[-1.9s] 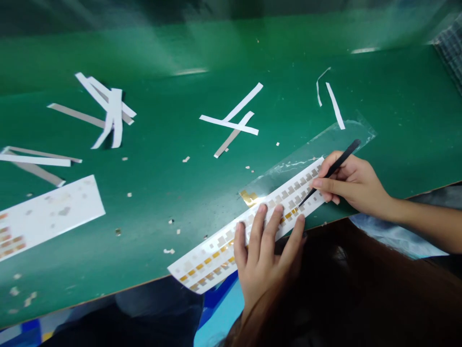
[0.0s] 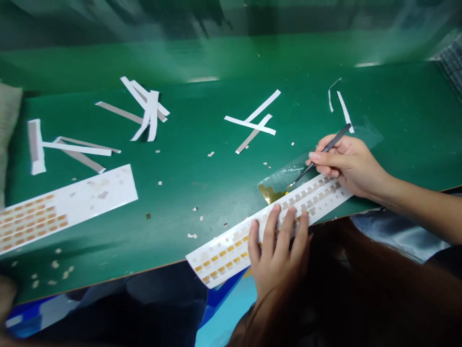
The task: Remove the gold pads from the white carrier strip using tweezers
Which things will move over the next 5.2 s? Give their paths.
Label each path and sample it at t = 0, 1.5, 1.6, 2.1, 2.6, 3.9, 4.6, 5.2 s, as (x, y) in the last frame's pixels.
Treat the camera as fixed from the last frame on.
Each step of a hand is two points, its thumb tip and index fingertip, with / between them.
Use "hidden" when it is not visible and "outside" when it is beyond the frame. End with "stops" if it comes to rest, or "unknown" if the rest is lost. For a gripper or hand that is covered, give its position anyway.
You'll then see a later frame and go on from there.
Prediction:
black tweezers: (321, 154) (346, 172) (345, 172) (346, 172) (321, 152) (310, 157) (309, 155) (354, 149)
left hand: (306, 232)/(305, 216) (302, 229)/(313, 216) (302, 229)/(313, 216) (305, 228)/(311, 213) (303, 226)/(311, 212) (306, 227)/(311, 213) (306, 227)/(311, 213) (295, 258)/(311, 255)
right hand: (309, 157)/(321, 153) (328, 189)/(340, 178) (327, 188)/(340, 177) (327, 192)/(340, 179) (300, 167)/(314, 156) (288, 169)/(303, 161) (289, 166)/(303, 161) (353, 146)/(360, 140)

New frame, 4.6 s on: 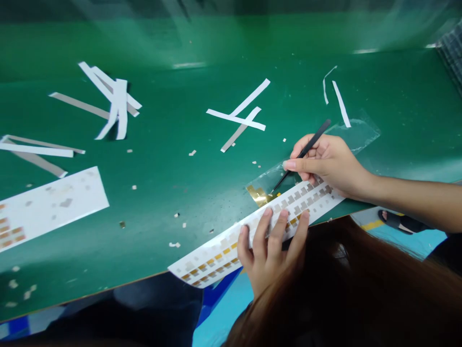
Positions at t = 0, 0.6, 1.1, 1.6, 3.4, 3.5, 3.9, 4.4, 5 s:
black tweezers: (302, 154) (352, 147) (454, 201) (440, 207) (436, 176) (444, 161) (294, 190) (284, 194) (286, 192)
white carrier strip with gold pads: (258, 232) (268, 233) (274, 194) (261, 202) (329, 199) (320, 197) (311, 174) (315, 179) (316, 181)
left hand: (301, 228)/(306, 215) (289, 264)/(306, 261) (287, 234)/(288, 224) (245, 241)/(244, 231) unknown
right hand: (280, 167)/(296, 160) (351, 145)/(359, 137) (442, 203)/(447, 202) (448, 213)/(427, 202) (435, 176)/(415, 171) (450, 172)/(422, 166) (273, 202)/(287, 183) (271, 200)/(286, 185) (270, 207)/(284, 191)

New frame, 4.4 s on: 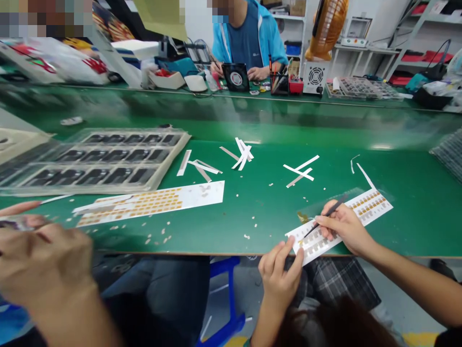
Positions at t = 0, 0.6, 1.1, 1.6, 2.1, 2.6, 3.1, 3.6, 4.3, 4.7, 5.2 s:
black tweezers: (323, 218) (326, 216) (326, 216) (326, 216) (327, 215) (326, 215) (326, 215) (339, 205) (330, 195) (330, 196) (342, 191)
left hand: (293, 260)/(303, 253) (297, 258)/(302, 254) (299, 259)/(302, 254) (300, 257)/(300, 253) (300, 258)/(302, 255) (300, 259)/(301, 255) (300, 260)/(301, 256) (299, 260)/(300, 248) (313, 259)/(309, 244) (323, 260)/(311, 246) (317, 261)/(310, 243)
right hand: (317, 218)/(324, 215) (315, 223)/(323, 218) (314, 219)/(323, 216) (315, 218)/(323, 217) (315, 220)/(323, 216) (315, 219)/(323, 217) (315, 217)/(323, 217) (332, 203)/(339, 203) (318, 200)/(324, 199) (316, 200)/(323, 198) (328, 193)/(335, 194)

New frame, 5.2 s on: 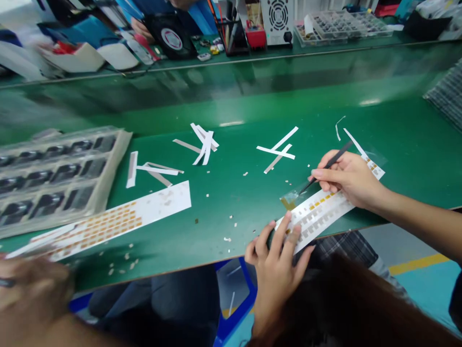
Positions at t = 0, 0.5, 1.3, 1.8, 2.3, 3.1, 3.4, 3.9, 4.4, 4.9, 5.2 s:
black tweezers: (326, 168) (316, 191) (324, 187) (325, 187) (325, 187) (313, 194) (313, 194) (314, 194) (314, 194) (321, 175) (317, 175)
white carrier strip with gold pads: (331, 203) (333, 202) (339, 201) (340, 201) (340, 200) (332, 204) stops
left hand: (310, 245)/(299, 228) (304, 243)/(305, 231) (288, 227)/(292, 226) (284, 226)/(288, 230) (201, 241)/(200, 239) (309, 252)/(304, 238) (306, 250)/(303, 238) (305, 250)/(303, 239) (304, 249)/(297, 237) stops
right hand: (309, 173)/(318, 172) (305, 199)/(315, 195) (314, 189)/(321, 186) (314, 190)/(321, 186) (317, 191)/(323, 185) (300, 206)/(311, 188) (302, 209)/(314, 191) (302, 210)/(314, 192) (303, 209)/(314, 192) (308, 180)/(324, 170) (302, 181)/(318, 170)

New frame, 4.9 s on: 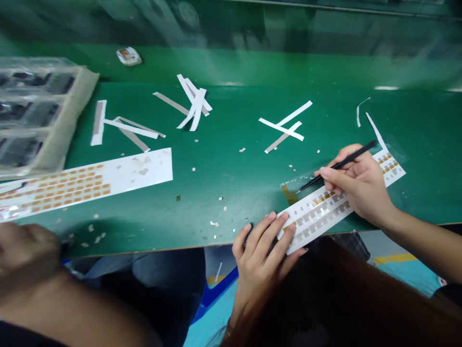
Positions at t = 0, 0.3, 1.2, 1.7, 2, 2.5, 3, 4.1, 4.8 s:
black tweezers: (336, 167) (331, 166) (337, 182) (333, 185) (332, 185) (335, 184) (331, 167) (340, 183) (340, 184)
right hand: (320, 170)/(340, 161) (312, 170)/(331, 160) (322, 192)/(341, 177) (316, 196)/(332, 182) (316, 199)/(334, 183) (320, 192)/(336, 178) (314, 172)/(331, 161) (325, 193)/(341, 181) (322, 193)/(341, 182)

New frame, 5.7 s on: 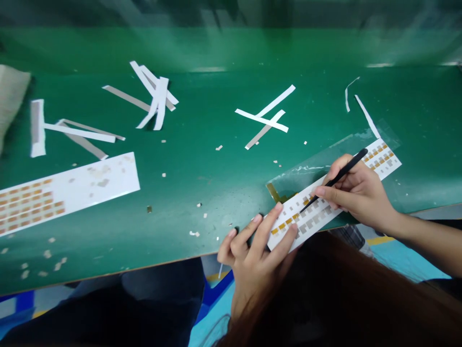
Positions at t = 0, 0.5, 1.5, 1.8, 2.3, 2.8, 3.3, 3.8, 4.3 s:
black tweezers: (334, 180) (334, 180) (320, 163) (320, 164) (319, 166) (317, 170) (335, 165) (341, 171) (344, 177)
left hand: (294, 238)/(293, 229) (294, 235)/(291, 222) (297, 235)/(293, 222) (297, 236)/(293, 222) (298, 241)/(297, 225) (305, 239)/(295, 223) (299, 239)/(295, 219) (306, 239)/(302, 226) (301, 234)/(299, 222)
right hand: (312, 196)/(333, 179) (313, 194)/(333, 179) (301, 173)/(320, 158) (303, 175)/(322, 159) (304, 173)/(321, 163) (305, 172)/(316, 163) (326, 164)/(343, 151) (324, 180)/(338, 166) (327, 186)/(345, 175)

